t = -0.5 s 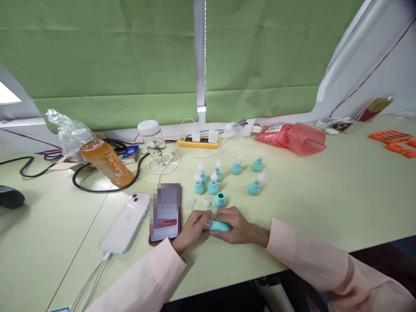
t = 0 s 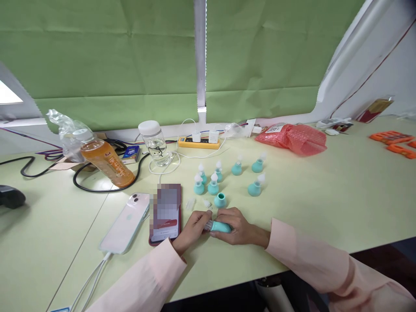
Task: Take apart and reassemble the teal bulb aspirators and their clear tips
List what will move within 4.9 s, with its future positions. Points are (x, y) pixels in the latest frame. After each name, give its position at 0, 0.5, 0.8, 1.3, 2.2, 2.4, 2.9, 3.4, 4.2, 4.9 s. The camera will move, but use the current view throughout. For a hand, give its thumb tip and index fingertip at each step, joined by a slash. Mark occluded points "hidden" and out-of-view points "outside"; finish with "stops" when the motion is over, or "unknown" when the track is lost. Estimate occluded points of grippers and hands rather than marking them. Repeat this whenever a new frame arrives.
teal aspirator bulb: (221, 227) (222, 227) (225, 225) (239, 186) (230, 190) stops
teal aspirator bulb: (254, 189) (254, 189) (254, 189) (254, 189) (254, 189) (254, 189) (253, 188) (230, 222) (232, 235) (224, 220)
translucent aspirator tip: (261, 179) (261, 179) (261, 179) (261, 179) (261, 179) (261, 179) (253, 176) (212, 217) (201, 216) hidden
clear plastic aspirator collar: (209, 225) (209, 226) (201, 213) (211, 214) (209, 208) (209, 208) (209, 208) hidden hidden hidden
clear plastic aspirator collar: hidden hidden hidden hidden hidden hidden hidden (220, 217) (220, 234) (212, 213)
left hand: (214, 210)/(208, 227) (213, 209)/(207, 227) (202, 200)/(200, 221) (214, 217)/(216, 212) (190, 211)/(191, 194) (181, 216)/(191, 196) (192, 208)/(197, 201) (208, 222)/(204, 218) (201, 204)/(192, 226) (206, 212)/(210, 202)
right hand: (211, 235)/(219, 232) (212, 236)/(217, 231) (218, 229)/(220, 222) (238, 187)/(237, 183) (249, 173)/(265, 156) (247, 177)/(257, 160) (250, 183)/(252, 177) (221, 220)/(217, 213) (219, 236)/(218, 233) (215, 222)/(211, 214)

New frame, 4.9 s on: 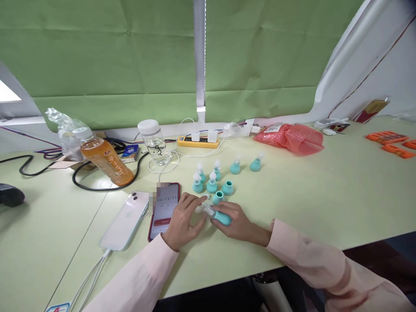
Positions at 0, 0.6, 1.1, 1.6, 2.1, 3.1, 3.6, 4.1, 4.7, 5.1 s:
teal aspirator bulb: (222, 218) (222, 219) (222, 218) (223, 219) (225, 215) (223, 233) (244, 179) (233, 179) stops
teal aspirator bulb: (212, 186) (212, 186) (212, 186) (212, 186) (212, 186) (212, 186) (212, 186) (212, 186) (208, 174) (218, 230)
translucent aspirator tip: (213, 176) (213, 176) (213, 176) (213, 176) (213, 176) (213, 176) (213, 176) (213, 176) (221, 170) (199, 226)
clear plastic aspirator collar: (210, 211) (212, 213) (212, 213) (212, 214) (214, 209) (209, 232) (209, 215) (208, 212) hidden hidden
clear plastic aspirator collar: hidden hidden hidden hidden hidden hidden hidden hidden (215, 171) (208, 228)
left hand: (204, 210)/(208, 200) (207, 216)/(212, 218) (205, 215)/(208, 216) (206, 213)/(210, 214) (197, 201)/(200, 202) (215, 226)/(206, 242) (210, 220)/(206, 215) (204, 217)/(202, 212) (208, 215)/(203, 216) (205, 224)/(198, 229)
right hand: (213, 220)/(210, 212) (214, 219)/(212, 213) (214, 219)/(212, 214) (213, 221)/(213, 221) (216, 217)/(214, 208) (213, 251)/(222, 245) (241, 176)/(238, 170) (234, 177)/(234, 169) (218, 177)/(218, 172) (208, 233)/(205, 227)

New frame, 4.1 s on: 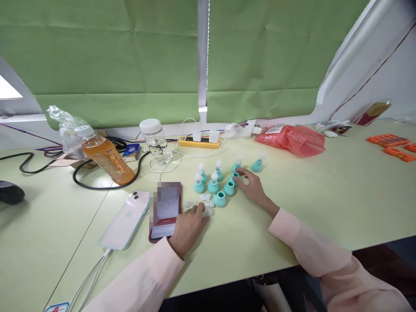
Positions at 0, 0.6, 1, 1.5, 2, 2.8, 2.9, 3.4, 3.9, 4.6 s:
teal aspirator bulb: (213, 186) (211, 174) (220, 231) (221, 229) (221, 224) (220, 227) (221, 228) (227, 220) (221, 229) (230, 225)
translucent aspirator tip: (214, 176) (223, 170) (201, 226) (196, 203) hidden hidden hidden hidden hidden hidden
clear plastic aspirator collar: hidden (217, 171) (210, 228) (209, 224) (212, 209) (211, 209) (212, 211) (226, 204) (209, 227) (205, 219)
left hand: (205, 218)/(203, 212) (209, 215)/(204, 217) (206, 224)/(200, 229) (200, 204)/(197, 203) (206, 212)/(210, 206) (205, 215)/(210, 213) (205, 217)/(210, 215) (199, 206)/(201, 207) (204, 213)/(205, 214) (205, 210)/(200, 226)
right hand: (236, 178)/(236, 170) (220, 177)/(220, 173) (210, 233)/(207, 227) (212, 234)/(204, 225) (216, 205)/(209, 214) (216, 206)/(212, 221) (216, 207)/(213, 223) (230, 207)/(220, 210) (207, 236)/(213, 233) (220, 235)/(225, 231)

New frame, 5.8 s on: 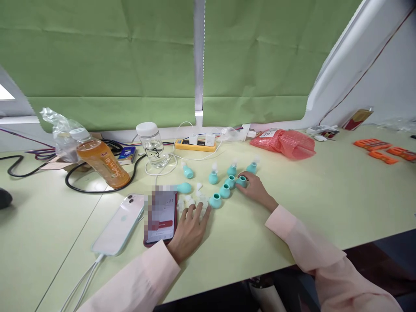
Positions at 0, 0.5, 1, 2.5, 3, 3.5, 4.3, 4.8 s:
teal aspirator bulb: (185, 188) (187, 187) (221, 225) (224, 227) (224, 219) (226, 219) (221, 228) (236, 203)
translucent aspirator tip: (198, 188) (202, 199) (208, 211) hidden hidden hidden hidden hidden
clear plastic aspirator collar: hidden hidden (215, 217) (215, 215) (212, 212) (215, 204) (207, 227) (213, 232)
left hand: (200, 219)/(210, 206) (179, 187)/(186, 186) (222, 242)/(230, 237) (208, 218)/(215, 213) (206, 218)/(210, 216) (201, 210)/(202, 212) (213, 221)/(204, 238) (214, 231)/(209, 229)
right hand: (236, 184)/(238, 178) (239, 181)/(242, 175) (218, 214)/(215, 224) (214, 216)/(215, 224) (216, 219)/(221, 226) (219, 209)/(218, 215) (212, 238)/(215, 237) (232, 211)/(227, 203)

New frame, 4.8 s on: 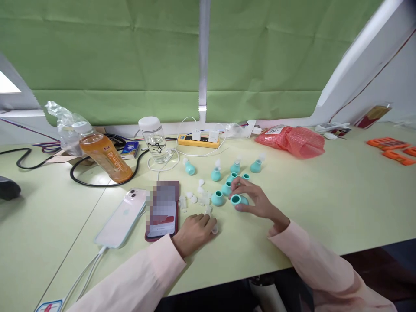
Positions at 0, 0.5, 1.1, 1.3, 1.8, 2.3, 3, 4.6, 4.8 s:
teal aspirator bulb: (239, 202) (231, 202) stops
teal aspirator bulb: (190, 169) (190, 169) (192, 164) (213, 191) (230, 228) (228, 227) (222, 223) (221, 227) (220, 226)
translucent aspirator tip: (185, 160) (185, 160) (206, 164) (216, 166) (208, 225) (202, 218) hidden hidden hidden
clear plastic aspirator collar: hidden hidden hidden (215, 175) (219, 225) (217, 224) (216, 208) stops
left hand: (215, 228)/(211, 226) (213, 219)/(209, 200) (195, 172)/(199, 168) (209, 200)/(222, 193) (206, 213)/(198, 218) (212, 216)/(204, 234) (205, 207)/(208, 201) (210, 215)/(213, 209) (210, 214)/(215, 214)
right hand: (235, 209)/(230, 201) (232, 204)/(229, 197) (231, 200)/(232, 188) (231, 213)/(235, 184) (223, 233)/(214, 215) (217, 234)/(215, 227) (219, 215)/(214, 216) (218, 215)/(217, 221) (217, 218)/(215, 216)

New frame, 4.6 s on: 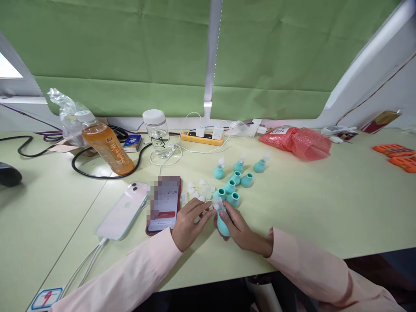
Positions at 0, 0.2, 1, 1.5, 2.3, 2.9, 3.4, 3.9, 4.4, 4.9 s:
teal aspirator bulb: (224, 224) (223, 224) (226, 226) (224, 232) (226, 228) (252, 196) (244, 191) hidden hidden hidden
teal aspirator bulb: (218, 172) (218, 172) (218, 172) (218, 172) (218, 172) (218, 172) (218, 172) (218, 172) (219, 171) (202, 198)
translucent aspirator tip: (221, 161) (221, 161) (221, 161) (221, 161) (221, 161) (221, 161) (221, 161) (221, 161) (218, 158) (199, 181)
clear plastic aspirator collar: (218, 205) (218, 206) (222, 214) (209, 228) (193, 197) hidden hidden hidden hidden hidden
left hand: (212, 212)/(216, 206) (212, 211)/(217, 212) (197, 200)/(199, 206) (216, 222)/(210, 230) (197, 189)/(195, 202) (187, 199)/(201, 183) (197, 197)/(202, 190) (198, 199)/(203, 194) (197, 198)/(202, 193) (202, 198)/(202, 182)
right hand: (221, 212)/(218, 218) (219, 215)/(216, 214) (222, 222)/(219, 218) (211, 236)/(214, 237) (221, 236)/(219, 232) (245, 192)/(243, 190) (243, 192)/(242, 188) (221, 181)/(216, 170) (217, 178)/(216, 164) (209, 198)/(202, 189)

